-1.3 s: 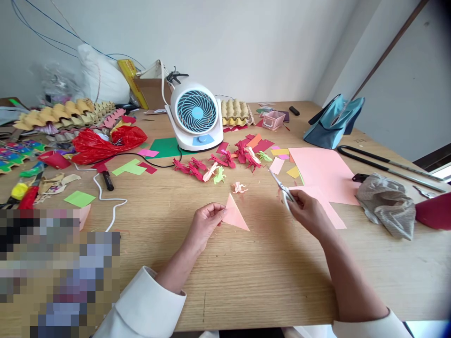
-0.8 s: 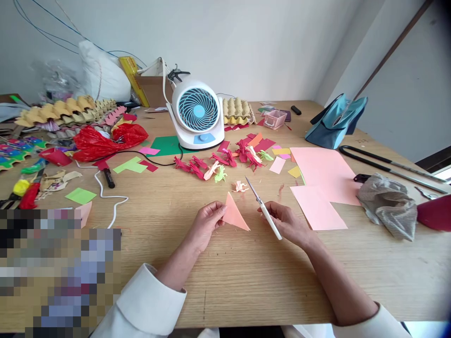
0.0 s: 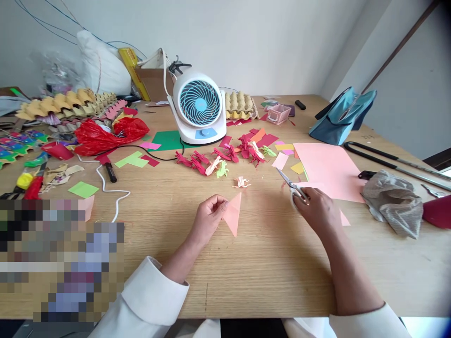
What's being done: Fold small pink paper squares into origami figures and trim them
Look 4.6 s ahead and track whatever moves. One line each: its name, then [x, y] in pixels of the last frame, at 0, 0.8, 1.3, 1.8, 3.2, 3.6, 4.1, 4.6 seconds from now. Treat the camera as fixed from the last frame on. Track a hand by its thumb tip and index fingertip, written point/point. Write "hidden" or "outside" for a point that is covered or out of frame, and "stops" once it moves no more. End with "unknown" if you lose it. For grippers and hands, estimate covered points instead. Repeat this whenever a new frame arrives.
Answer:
small folded pink paper triangle: [233, 212] [242, 226] [244, 232] [244, 230] [246, 212] [244, 215] [251, 218] [250, 218]
white-handled scissors: [294, 188] [308, 199] stops
left hand: [231, 203]/[228, 210] [243, 215]/[241, 219] [247, 219]/[245, 224] [246, 218]/[243, 223] [244, 216]/[242, 217] [237, 212]/[244, 205] [241, 214]/[241, 217] [239, 212]/[237, 217]
right hand: [295, 197]/[299, 200] [260, 210]/[258, 208] [246, 224]/[252, 229] [246, 223]/[253, 231] [251, 214]/[257, 222] [251, 213]/[252, 215] [253, 211]/[256, 216] [253, 212]/[257, 217]

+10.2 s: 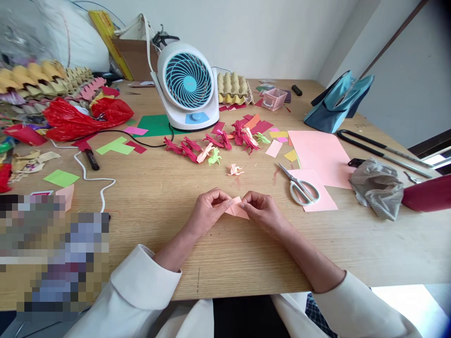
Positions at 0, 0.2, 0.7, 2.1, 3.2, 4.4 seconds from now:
small folded pink paper triangle: [237, 208] [235, 207] [235, 205] [231, 204] [224, 198] [240, 201]
left hand: [237, 199]/[231, 207] [234, 199]/[230, 205] [231, 198]/[227, 203] [229, 195]/[223, 201] [222, 191]/[216, 197] [228, 196]/[223, 205]
right hand: [238, 203]/[245, 209] [238, 203]/[244, 210] [238, 204]/[245, 211] [240, 210]/[245, 215] [247, 208]/[252, 215] [246, 196]/[253, 209]

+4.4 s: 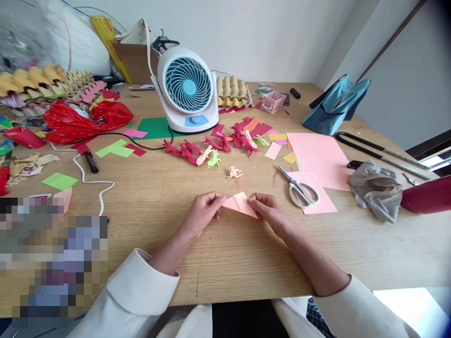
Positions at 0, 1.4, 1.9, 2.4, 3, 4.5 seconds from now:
small folded pink paper triangle: [240, 204] [240, 198] [238, 197] [237, 198] [234, 191] [232, 225]
left hand: [228, 198]/[223, 208] [236, 205]/[229, 210] [231, 203]/[220, 211] [229, 201]/[226, 208] [229, 202]/[229, 203] [225, 208]/[231, 210]
right hand: [246, 199]/[253, 212] [240, 204]/[244, 208] [248, 195]/[248, 209] [251, 193]/[247, 207] [245, 199]/[243, 206] [239, 221]/[236, 219]

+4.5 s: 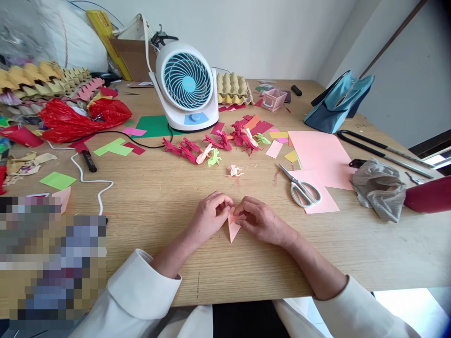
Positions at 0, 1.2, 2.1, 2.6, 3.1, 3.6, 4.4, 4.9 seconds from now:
small folded pink paper triangle: [233, 224] [231, 236] [243, 236] [243, 233] [243, 234] [249, 232] stops
left hand: [225, 207]/[232, 209] [222, 212]/[231, 222] [242, 234]/[235, 233] [239, 233]/[237, 227] [241, 228]/[235, 228] [242, 226]/[238, 227] [232, 225]/[227, 225] [230, 224]/[227, 226]
right hand: [240, 221]/[237, 219] [244, 232]/[241, 237] [246, 235]/[245, 234] [252, 232]/[254, 229] [239, 229]/[252, 230] [248, 227]/[252, 228] [249, 222]/[254, 226] [249, 220]/[255, 226]

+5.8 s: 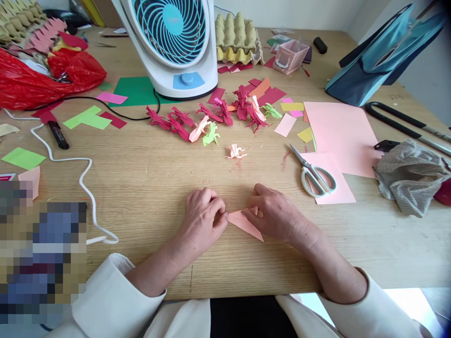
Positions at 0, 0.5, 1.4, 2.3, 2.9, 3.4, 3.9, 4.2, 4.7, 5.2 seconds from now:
small folded pink paper triangle: [245, 223] [244, 223] [244, 222] [254, 204] [252, 202] [254, 199] [250, 192] [248, 191] [252, 185] [248, 189]
left hand: [222, 212]/[221, 216] [222, 212]/[222, 216] [210, 226]/[228, 214] [246, 199]/[248, 197] [247, 197]/[245, 203] [248, 196]/[245, 202] [249, 194]/[249, 198] [242, 195]/[237, 203] [238, 190]/[235, 196] [245, 194]/[237, 200]
right hand: [248, 210]/[255, 217] [248, 208]/[255, 214] [248, 207]/[254, 212] [255, 192]/[261, 199] [252, 192]/[260, 194] [255, 190]/[258, 182] [249, 192]/[257, 198] [249, 193]/[250, 198] [255, 188]/[261, 194] [247, 192]/[256, 197]

